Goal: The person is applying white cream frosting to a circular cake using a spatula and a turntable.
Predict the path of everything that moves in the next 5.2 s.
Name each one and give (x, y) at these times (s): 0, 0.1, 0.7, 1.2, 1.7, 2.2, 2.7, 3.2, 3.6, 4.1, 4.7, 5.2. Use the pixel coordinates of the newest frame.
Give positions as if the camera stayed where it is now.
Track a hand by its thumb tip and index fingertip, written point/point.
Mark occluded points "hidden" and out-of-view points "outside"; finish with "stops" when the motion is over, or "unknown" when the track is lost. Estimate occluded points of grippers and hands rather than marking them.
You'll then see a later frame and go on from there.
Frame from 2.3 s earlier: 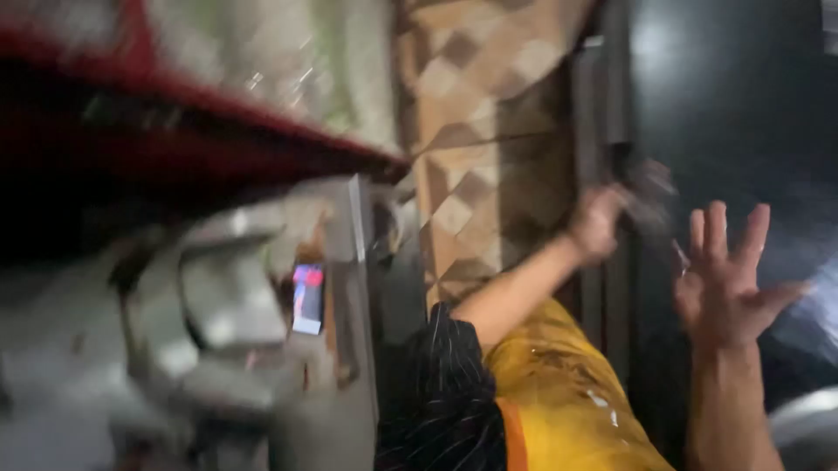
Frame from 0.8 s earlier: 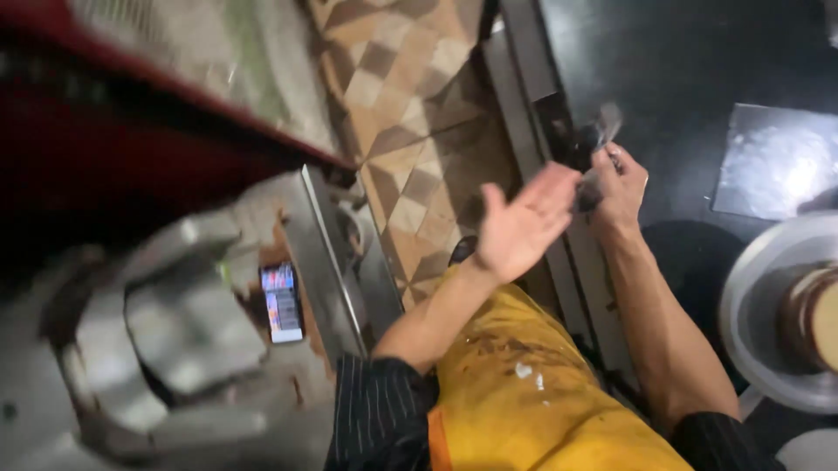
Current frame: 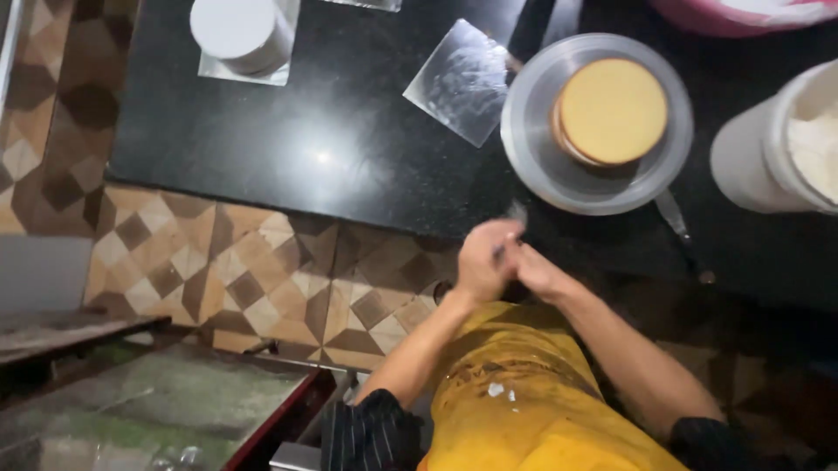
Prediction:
dark cloth rag: (508, 235) (522, 252) (428, 239) (472, 215) (571, 216) (669, 216) (419, 172) (495, 136) stops
long metal spatula: (678, 229) (678, 229) (691, 236) (515, 215) (741, 226) outside outside outside outside outside outside (750, 75)
white bucket of cream: (792, 141) (792, 141) (792, 141) (792, 141) (792, 141) (792, 141) (792, 141) (792, 141) outside outside outside outside
left hand: (511, 239)/(511, 230) (528, 250)/(525, 241) (393, 235)/(413, 208) (446, 184)/(450, 188) (543, 232)/(544, 193) (660, 234)/(667, 224) (427, 178)/(418, 162) (703, 166)/(691, 162) (754, 150)/(738, 142) (752, 145)/(735, 153) (687, 168)/(684, 167) (554, 206)/(559, 213)
right hand: (511, 237)/(491, 259) (524, 254)/(501, 263) (659, 288)/(664, 281) (525, 272)/(523, 260) (688, 308)/(700, 314) (746, 292)/(755, 291) (799, 259)/(781, 258) outside outside (815, 257)/(803, 238) (830, 238)/(806, 223) (712, 163)/(715, 129)

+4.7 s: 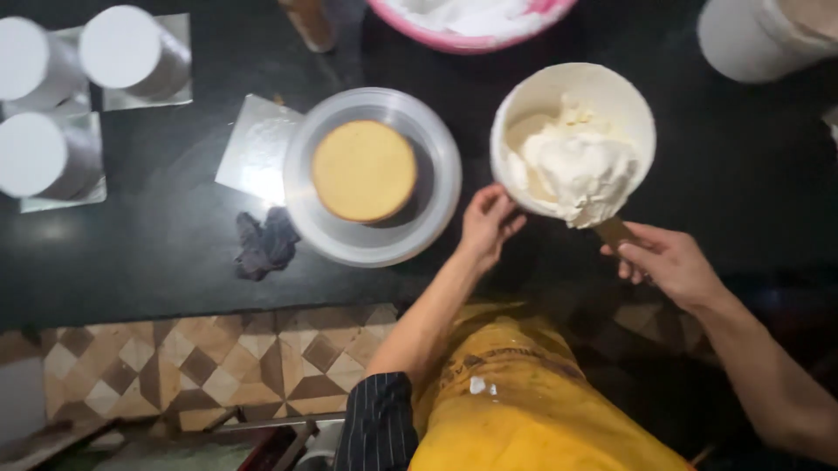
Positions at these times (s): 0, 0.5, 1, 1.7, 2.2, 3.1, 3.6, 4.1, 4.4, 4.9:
long metal spatula: (613, 233) (422, 194) (435, 190) (404, 244) (424, 233) (413, 253) (441, 223) (451, 207) (445, 224) (444, 228)
white bucket of cream: (574, 141) (552, 156) stops
round metal turntable: (372, 177) (395, 190) (406, 193) (411, 200) (406, 203) (406, 201) (402, 200) (405, 198) (401, 196) (393, 196)
round sponge cake: (364, 171) (395, 185) (409, 190) (413, 194) (409, 199) (412, 192) (408, 195) (410, 195) (406, 191) (398, 192)
left hand: (500, 195)/(502, 191) (380, 274)/(392, 276) (390, 283)/(399, 285) (372, 276)/(381, 284) (379, 280)/(386, 289) (371, 276)/(381, 283) (387, 290)/(394, 297) (362, 271)/(368, 284) (380, 282)/(389, 298) (423, 318)/(431, 319)
right hand: (622, 247)/(606, 231) (460, 228)/(445, 200) (468, 244)/(459, 220) (439, 257)/(424, 236) (458, 255)/(444, 230) (451, 263)/(435, 241) (465, 253)/(456, 228) (483, 253)/(470, 226) (484, 263)/(466, 234) (480, 262)/(463, 234)

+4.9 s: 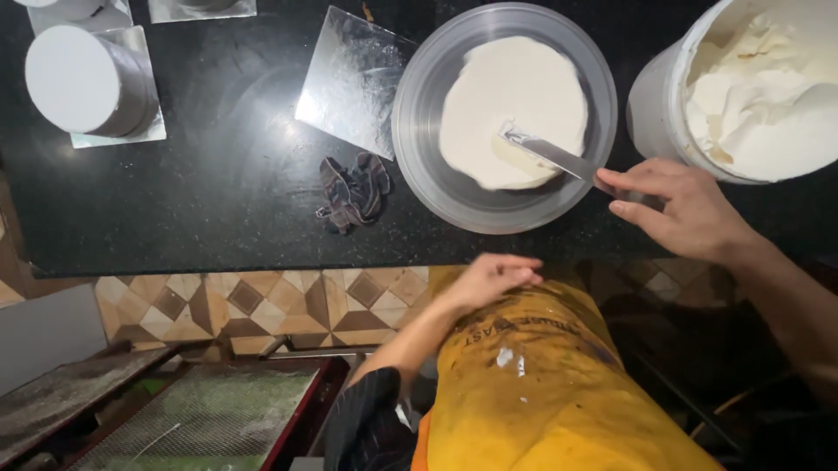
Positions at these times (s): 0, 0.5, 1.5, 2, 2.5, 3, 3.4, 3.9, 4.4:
long metal spatula: (574, 165) (576, 164) outside outside (817, 189) (619, 113) (572, 81) (540, 76) (643, 15)
round metal turntable: (504, 119) (510, 116) (498, 123) (462, 131) (494, 112) (532, 92) (529, 92) (531, 101) (509, 97)
round sponge cake: (513, 114) (518, 114) (500, 123) (453, 132) (500, 104) (549, 64) (535, 65) (530, 71) (522, 82)
left hand: (521, 261)/(525, 261) (447, 197)/(449, 201) (460, 222)/(471, 223) (676, 224)/(661, 196) (512, 211)/(518, 204) (505, 181)/(512, 182) (496, 179)/(506, 176) (476, 175)/(486, 177) (437, 180)/(452, 182)
right hand: (618, 210)/(599, 174) (619, 213)/(601, 177) outside outside (826, 202)/(802, 198) (568, 169)/(553, 144) (551, 160)/(540, 144) (551, 152)/(535, 140) outside

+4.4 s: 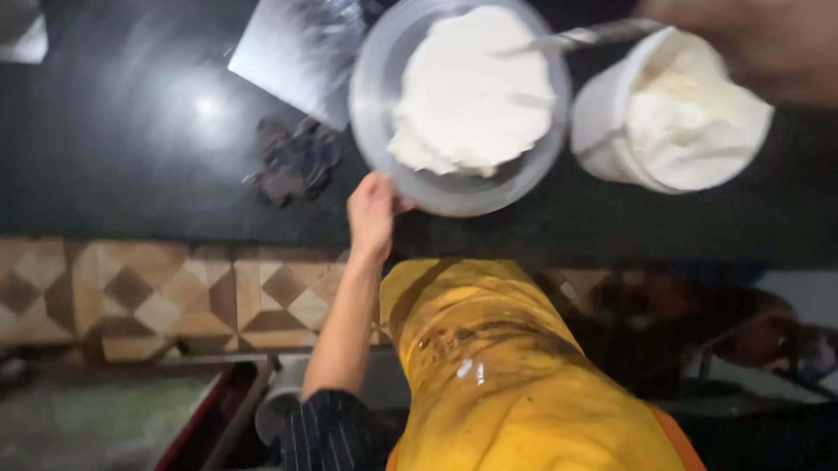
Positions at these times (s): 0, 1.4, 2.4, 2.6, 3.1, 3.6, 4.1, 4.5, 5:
long metal spatula: (589, 37) (534, 130) (545, 72) (467, 81) (705, 139) (698, 197) (639, 154) (594, 65) (547, 47)
round metal turntable: (461, 105) (495, 98) (490, 95) (486, 104) (431, 119) (431, 119) (499, 104) (514, 90) (521, 95)
round sponge cake: (474, 92) (508, 79) (495, 70) (494, 96) (428, 117) (428, 117) (510, 89) (515, 67) (519, 68)
left hand: (386, 176)/(400, 181) (433, 175)/(441, 182) (408, 151)/(416, 165) (415, 170)/(425, 178) (451, 234)/(477, 239) (490, 225)/(507, 230) (445, 185)/(452, 190) (465, 174)/(471, 175) (474, 176)/(482, 179)
right hand: (739, 43)/(712, 34) (573, 128)/(566, 110) (536, 163)/(529, 146) (530, 84)/(498, 62) (759, 142)/(743, 140) (712, 196)/(701, 188) (704, 174)/(680, 146) (532, 150)/(535, 138) (536, 129)/(492, 146)

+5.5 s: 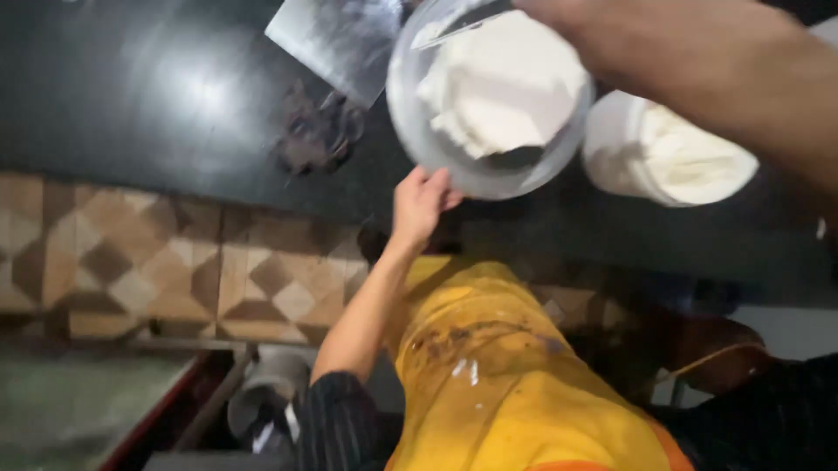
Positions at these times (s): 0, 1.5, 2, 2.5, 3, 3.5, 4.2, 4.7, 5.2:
long metal spatula: (465, 26) (680, 133) (610, 57) (551, 47) (563, 82) (533, 62) (536, 76) (550, 84) (550, 91)
round metal turntable: (490, 92) (504, 107) (530, 96) (524, 103) (513, 101) (516, 106) (510, 107) (515, 104) (507, 108)
round sponge cake: (504, 86) (520, 92) (536, 75) (533, 78) (527, 76) (532, 73) (522, 81) (532, 81) (521, 82)
left hand: (444, 171)/(446, 183) (462, 192)/(468, 201) (471, 163)/(475, 170) (481, 184)/(485, 187) (469, 175)/(474, 178) (475, 182)/(478, 183) (467, 177)/(467, 178) (452, 161)/(453, 171) (456, 171)/(454, 184)
right hand: (530, 19)/(533, 22) (730, 153)/(701, 135) (555, 139)/(551, 126) (543, 129)/(538, 126) (540, 151)/(538, 137) (520, 137)/(516, 129) (528, 140)/(524, 128) (558, 146)/(551, 133) (546, 154)/(534, 137)

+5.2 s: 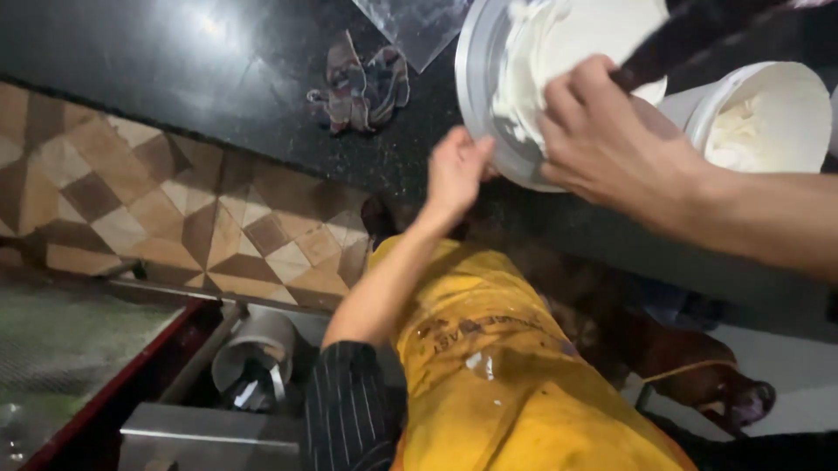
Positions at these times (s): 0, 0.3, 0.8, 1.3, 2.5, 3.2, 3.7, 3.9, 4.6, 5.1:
long metal spatula: (635, 69) (630, 63) (608, 44) (628, 74) (607, 65) (601, 76) (610, 78) (607, 77) (650, 82) (707, 236)
round metal turntable: (558, 81) (556, 81) (555, 80) (558, 85) (552, 79) (544, 78) (545, 79) (539, 79) (539, 77) (518, 97)
round sponge cake: (581, 55) (576, 55) (581, 50) (580, 62) (577, 53) (566, 56) (566, 57) (560, 55) (560, 63) (527, 86)
left hand: (490, 140)/(484, 154) (489, 142)/(488, 150) (500, 156)/(499, 154) (477, 128)/(483, 140) (503, 147)/(494, 136) (475, 131)/(471, 120) (460, 113)/(437, 93) (473, 133)/(465, 125) (460, 116)/(446, 130) (435, 135)/(443, 139)
right hand: (609, 141)/(601, 119) (608, 135)/(589, 104) (602, 148)/(586, 138) (585, 139)/(594, 110) (579, 153)/(587, 123) (575, 148)/(582, 118) (586, 147)/(589, 120) (577, 147)/(590, 115) (594, 153)/(609, 123) (696, 273)/(711, 250)

